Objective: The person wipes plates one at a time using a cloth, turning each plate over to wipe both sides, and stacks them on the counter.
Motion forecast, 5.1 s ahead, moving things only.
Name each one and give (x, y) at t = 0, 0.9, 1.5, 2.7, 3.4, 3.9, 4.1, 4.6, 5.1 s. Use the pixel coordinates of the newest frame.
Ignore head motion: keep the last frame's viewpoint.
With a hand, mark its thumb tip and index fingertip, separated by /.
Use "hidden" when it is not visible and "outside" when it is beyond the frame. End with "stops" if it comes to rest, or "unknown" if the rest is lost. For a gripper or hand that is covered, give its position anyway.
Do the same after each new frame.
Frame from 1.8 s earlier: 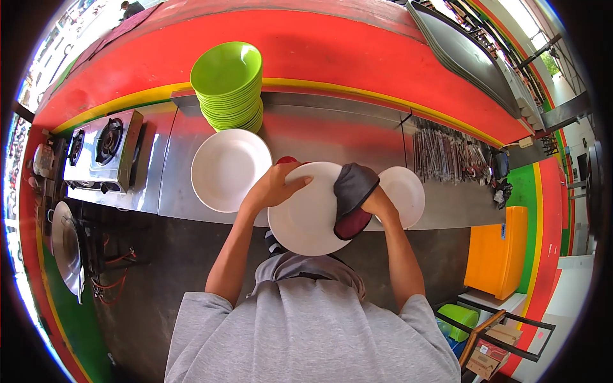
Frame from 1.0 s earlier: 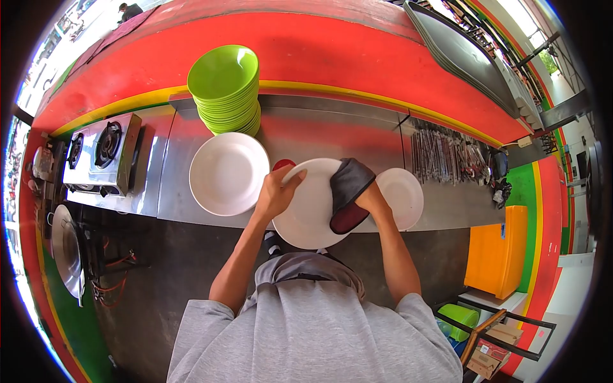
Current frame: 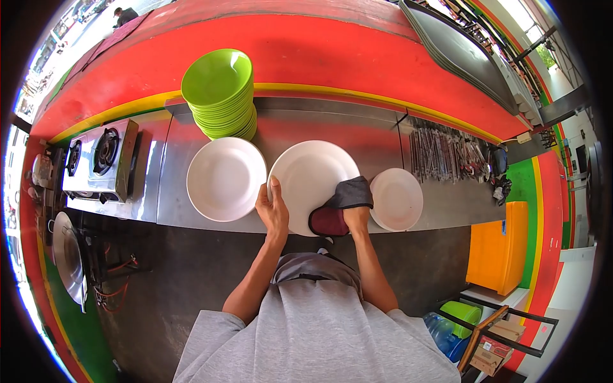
white plate: (314, 188) (309, 227) (317, 207) (278, 232) (265, 219) (262, 201) (268, 200) (278, 221) (266, 211)
gray and maroon cloth: (342, 206) (339, 209) (349, 205) (320, 225) (299, 228) (296, 224) (280, 224) (286, 216) (280, 231)
left hand: (274, 177)/(281, 188) (318, 191)/(316, 184) (291, 175)/(290, 183) (255, 194)/(265, 197) (224, 191)/(240, 196) (216, 187)/(235, 189) (228, 188)/(246, 190) (243, 199)/(252, 217) (230, 196)/(239, 216)
right hand: (339, 194)/(340, 193) (323, 197)/(327, 191) (343, 195)/(346, 194) (310, 219)/(308, 213) (294, 218)/(295, 216) (280, 223)/(296, 200) (248, 252)/(252, 222) (262, 219)/(266, 193) (255, 251)/(257, 224)

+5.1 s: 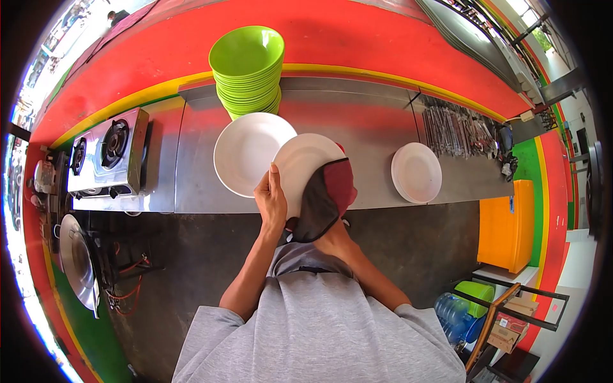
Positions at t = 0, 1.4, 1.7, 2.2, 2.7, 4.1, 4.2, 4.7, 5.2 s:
white plate: (309, 179) (304, 173) (309, 172) (354, 195) (338, 174) (336, 173) (336, 174) (330, 174) (337, 186)
gray and maroon cloth: (325, 198) (333, 203) (382, 194) (406, 183) (402, 176) (392, 175) (393, 168) (388, 188) (345, 188)
left hand: (271, 165)/(279, 187) (259, 168)/(273, 170) (258, 163)/(273, 161) (304, 170)/(318, 160) (286, 167)/(304, 169) (300, 150)/(308, 178) (300, 151)/(309, 177) (295, 153)/(305, 177) (321, 159)/(316, 188)
right hand: (299, 222)/(300, 192) (328, 214)/(326, 194) (411, 200)/(398, 178) (406, 187)/(393, 186) (413, 180)/(404, 165) (377, 174)/(394, 159) (373, 171)/(391, 155) (387, 184)/(402, 165) (331, 196)/(348, 171)

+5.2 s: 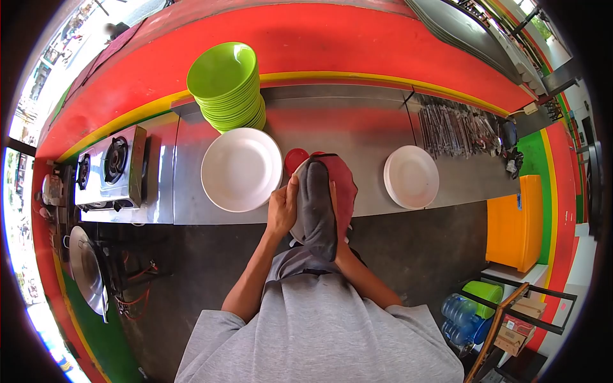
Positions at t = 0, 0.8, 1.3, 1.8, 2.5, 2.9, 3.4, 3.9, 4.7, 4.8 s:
white plate: (312, 201) (305, 187) (305, 186) (309, 213) (294, 213) (297, 204) (303, 182) (334, 188) (377, 191) (381, 188)
gray and maroon cloth: (323, 202) (336, 214) (336, 214) (323, 209) (311, 212) (331, 219) (321, 223) (342, 205) (425, 204) (430, 205)
left hand: (294, 176)/(293, 203) (267, 172)/(272, 197) (269, 173)/(274, 198) (291, 183)/(293, 204) (266, 184)/(273, 210) (255, 185)/(270, 208) (263, 179)/(285, 183) (305, 177)/(307, 203) (325, 180)/(334, 175) (330, 180)/(337, 173)
right hand: (309, 211)/(326, 184) (315, 208)/(325, 185) (318, 205)/(326, 184) (322, 193)/(320, 179) (308, 195)/(311, 173) (323, 192)/(325, 176) (336, 207)/(330, 202) (345, 194)/(343, 179) (414, 191)/(409, 179) (418, 197)/(416, 183)

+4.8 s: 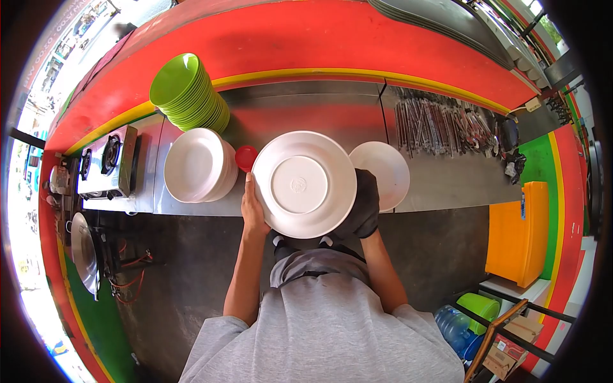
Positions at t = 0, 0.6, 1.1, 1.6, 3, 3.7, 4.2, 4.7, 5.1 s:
white plate: (303, 184) (328, 193) (355, 201) (366, 189) (375, 176) stops
gray and maroon cloth: (363, 206) (381, 221) (395, 222) (405, 221) (408, 229) (363, 215) (292, 211) (275, 202) (251, 187)
left hand: (246, 174)/(264, 168) (291, 181)/(300, 178) (341, 208)/(341, 205) (345, 214)/(356, 193) (359, 202)/(356, 189) (332, 200)/(332, 204) (284, 199)/(286, 186) (308, 258)/(318, 239) (272, 229)/(266, 212)
right hand: (345, 195)/(347, 179) (364, 217)/(370, 203) (379, 226)/(384, 207) (396, 214)/(395, 204) (394, 227)/(400, 214) (359, 228)/(363, 200) (349, 214)/(346, 209) (275, 211)/(270, 206) (259, 215)/(257, 209)

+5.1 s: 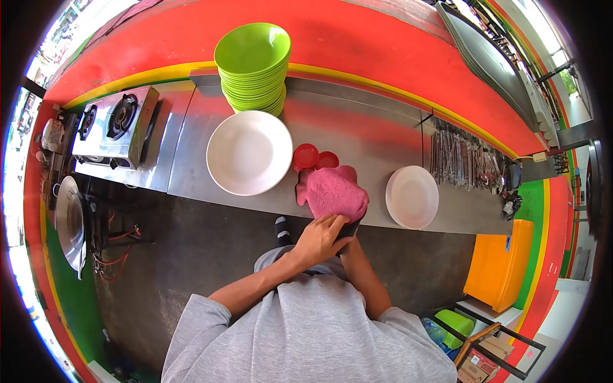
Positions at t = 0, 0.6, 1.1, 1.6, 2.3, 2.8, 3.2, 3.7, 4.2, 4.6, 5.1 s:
white plate: (249, 153) (249, 153) (247, 153) (244, 152) (286, 184) (317, 187) (309, 191) (317, 185) (310, 179) (305, 172) (314, 180)
gray and maroon cloth: (333, 194) (320, 210) (295, 201) (294, 203) (337, 211) (320, 199) (326, 197) (316, 200) (323, 185) (315, 195) (326, 177)
left hand: (352, 240)/(348, 222) (277, 198)/(281, 192) (216, 159)/(205, 147) (213, 161)/(201, 146) (244, 163)/(256, 157) (284, 170)/(301, 174) (278, 177)/(292, 177) (277, 163)/(291, 164) (276, 161)/(289, 169) (268, 153)/(285, 156) (282, 160)/(296, 165)
right hand: (338, 224)/(335, 218) (307, 192)/(307, 187) (275, 179)/(273, 180) (275, 178)/(273, 173) (312, 215)/(317, 200) (283, 221)/(280, 203) (308, 205)/(310, 190) (285, 231)/(285, 209) (301, 194)/(309, 170) (292, 219)/(296, 194) (299, 190)/(302, 174)

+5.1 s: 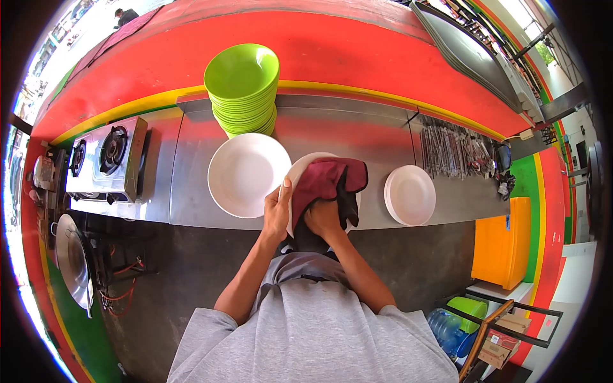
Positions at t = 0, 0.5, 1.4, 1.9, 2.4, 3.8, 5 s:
white plate: (318, 194) (321, 196) (319, 214) (310, 235) (343, 192) (338, 210) (334, 198)
gray and maroon cloth: (329, 190) (341, 196) (350, 219) (344, 220) (369, 201) (369, 202) (365, 203)
left hand: (286, 180)/(299, 183) (287, 182)/(300, 183) (309, 187)/(310, 195) (326, 202)/(324, 202) (309, 183)/(315, 183) (352, 178)/(343, 178) (322, 166)/(318, 166)
right hand: (304, 206)/(304, 190) (327, 202)/(334, 180) (354, 208)/(353, 200) (339, 209)/(340, 199) (377, 184)/(377, 178) (364, 192)/(368, 178) (363, 192)/(366, 184)

